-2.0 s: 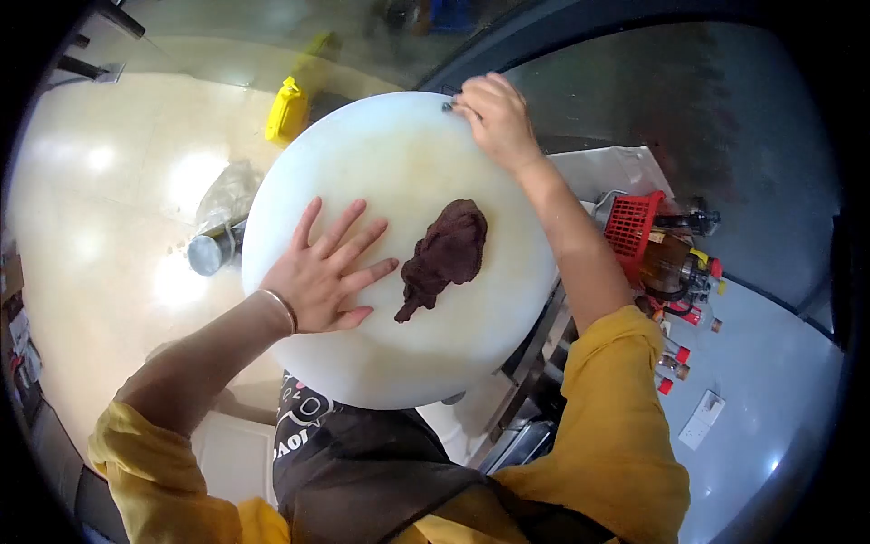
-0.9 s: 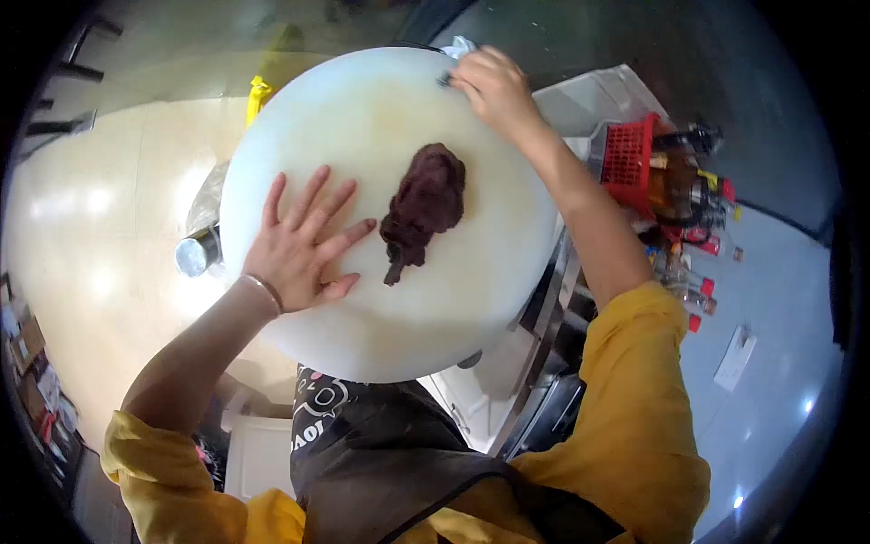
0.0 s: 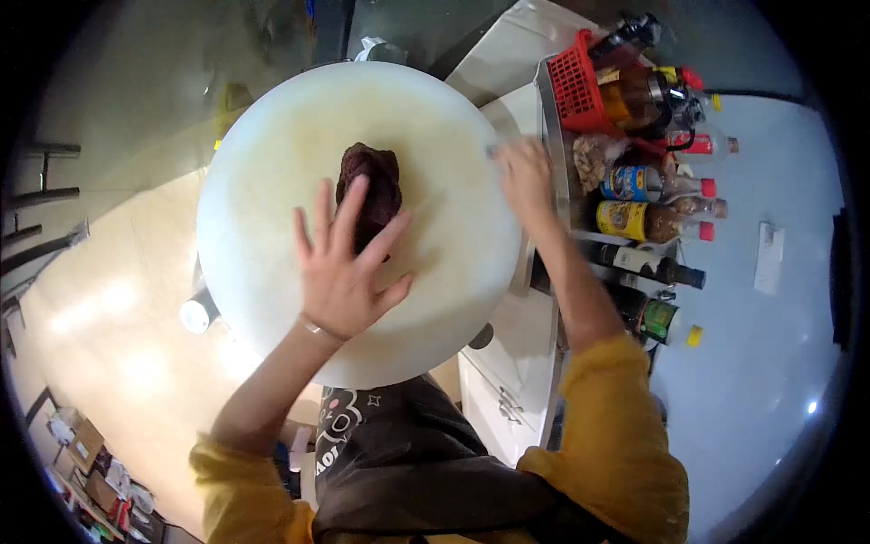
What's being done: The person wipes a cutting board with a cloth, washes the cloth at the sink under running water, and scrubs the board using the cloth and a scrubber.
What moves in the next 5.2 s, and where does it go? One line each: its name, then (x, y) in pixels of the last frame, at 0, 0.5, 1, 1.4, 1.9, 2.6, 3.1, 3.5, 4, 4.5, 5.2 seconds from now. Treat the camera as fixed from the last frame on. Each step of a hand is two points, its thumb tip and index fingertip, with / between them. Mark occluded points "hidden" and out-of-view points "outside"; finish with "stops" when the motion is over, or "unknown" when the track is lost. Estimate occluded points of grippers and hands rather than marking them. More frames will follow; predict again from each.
dark brown cloth: (370, 190) (291, 117) (486, 132) (462, 333) (398, 217) (375, 204) (376, 202) (379, 201) (308, 120) (462, 106) (447, 204)
steel wool scrubber: (495, 152) (556, 279) (554, 362) (553, 377) (487, 249) (465, 182) (427, 118) (442, 136) (416, 122) (538, 234) (554, 334)
left hand: (396, 266)/(384, 210) (304, 122)/(287, 93) (502, 161)/(511, 150) (462, 374)/(472, 367) (423, 255)/(432, 203) (408, 246)/(406, 212) (404, 245)/(405, 210) (403, 242)/(403, 210) (324, 115)/(304, 91) (477, 119)/(474, 103) (469, 205)/(451, 139)
right hand: (499, 160)/(501, 161) (546, 262)/(553, 256) (561, 341)/(566, 338) (563, 355)/(568, 353) (502, 264)/(511, 250) (472, 172)/(472, 172) (446, 128)/(452, 130) (455, 138)/(456, 134) (435, 124)/(436, 124) (563, 196)/(545, 187) (586, 307)/(564, 294)

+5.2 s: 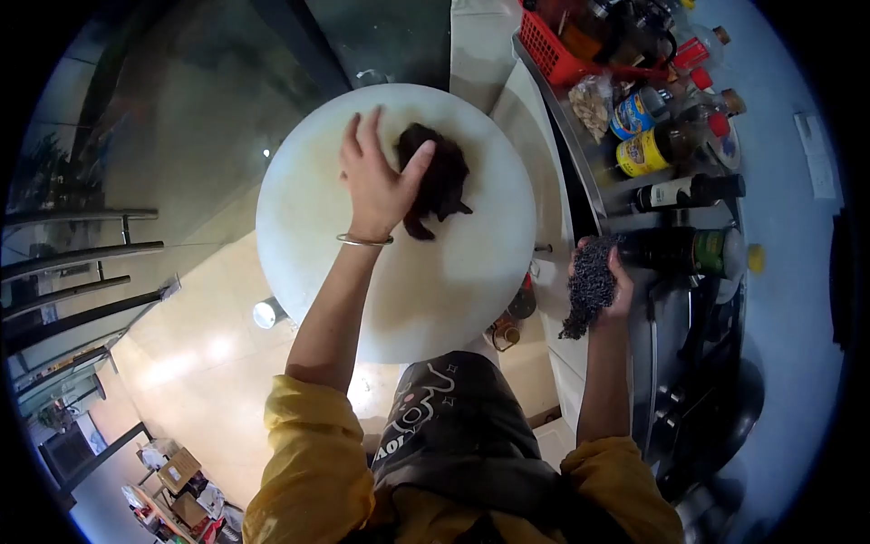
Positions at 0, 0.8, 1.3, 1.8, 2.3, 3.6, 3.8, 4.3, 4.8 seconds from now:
dark brown cloth: (435, 177) (308, 240) (297, 236) (294, 240) (295, 242) (310, 141) (314, 135) (373, 123) (396, 224)
steel wool scrubber: (589, 283) (466, 233) (367, 236) (323, 170) (304, 155) (341, 140) (360, 209) (409, 239) (529, 274)
left hand: (448, 170)/(413, 125) (329, 247)/(321, 226) (312, 242)/(291, 221) (303, 242)/(284, 224) (302, 244)/(282, 225) (307, 121)/(306, 107) (326, 137)/(310, 107) (376, 139)/(381, 114) (389, 197)/(375, 154)
right hand: (614, 247)/(589, 239) (446, 201)/(447, 192) (362, 213)/(358, 210) (324, 171)/(327, 170) (311, 157)/(312, 156) (346, 158)/(349, 160) (367, 186)/(371, 191) (408, 238)/(409, 236) (511, 246)/(517, 240)

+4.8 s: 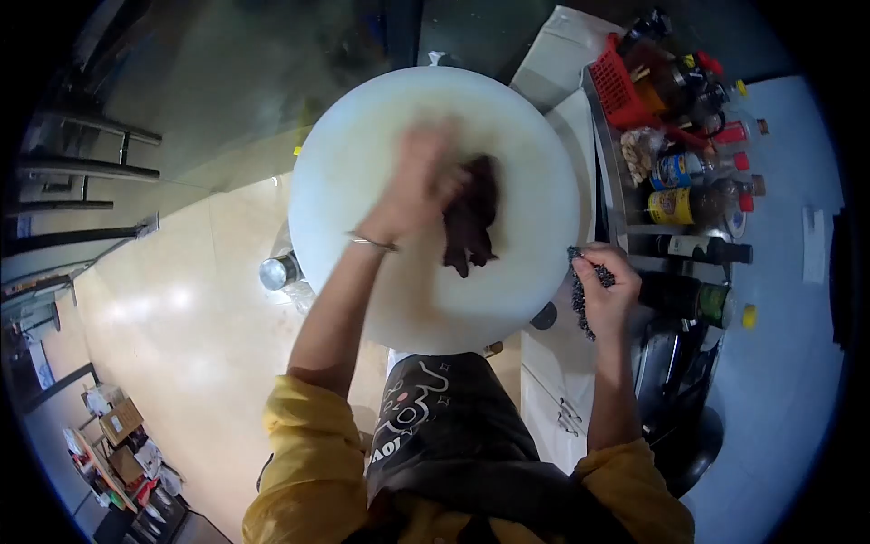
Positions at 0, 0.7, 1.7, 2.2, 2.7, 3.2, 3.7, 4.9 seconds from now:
dark brown cloth: (470, 211) (487, 141) (362, 232) (365, 232) (358, 232) (345, 232) (329, 233) (245, 283)
steel wool scrubber: (587, 288) (576, 307) (503, 146) (478, 264) (492, 180) (453, 121) (395, 163) (321, 190)
left hand: (469, 182)/(470, 135) (489, 162)/(502, 148) (360, 256)/(364, 220) (362, 253)/(365, 219) (356, 252)/(358, 219) (341, 243)/(338, 216) (326, 233)/(318, 209) (218, 291)/(233, 264)
right hand: (576, 260)/(583, 256) (571, 283)/(577, 279) (506, 169)/(505, 166) (491, 241)/(489, 238) (499, 193)/(498, 194) (457, 138)/(461, 142) (401, 173)/(403, 174) (335, 207)/(338, 209)

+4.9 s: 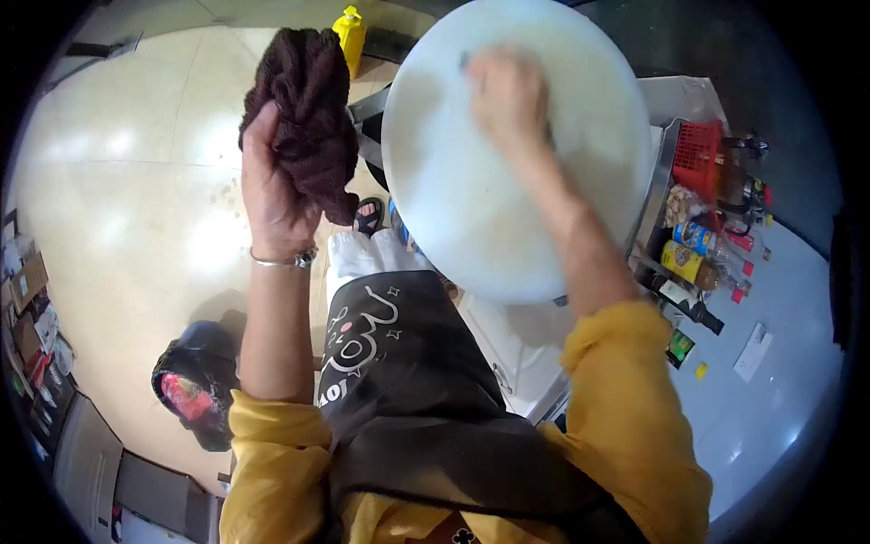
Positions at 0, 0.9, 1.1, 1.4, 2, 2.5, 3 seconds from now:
dark brown cloth: (307, 117) (503, 41) (498, 51) (553, 204) (608, 69) (547, 170) (376, 386)
steel wool scrubber: (468, 63) (546, 237) (497, 227) (617, 290) (604, 392) (582, 415) (572, 422)
left hand: (258, 111)/(298, 80) (500, 59)/(523, 39) (490, 69)/(514, 54) (549, 219)/(563, 205) (608, 90)/(616, 85) (539, 181)/(561, 174) (372, 395)/(361, 361)
right hand: (474, 90)/(472, 94) (536, 247)/(535, 249) (501, 239)/(500, 235) (616, 282)/(619, 283) (630, 369)/(630, 370) (611, 397)/(609, 396) (618, 399)/(589, 398)

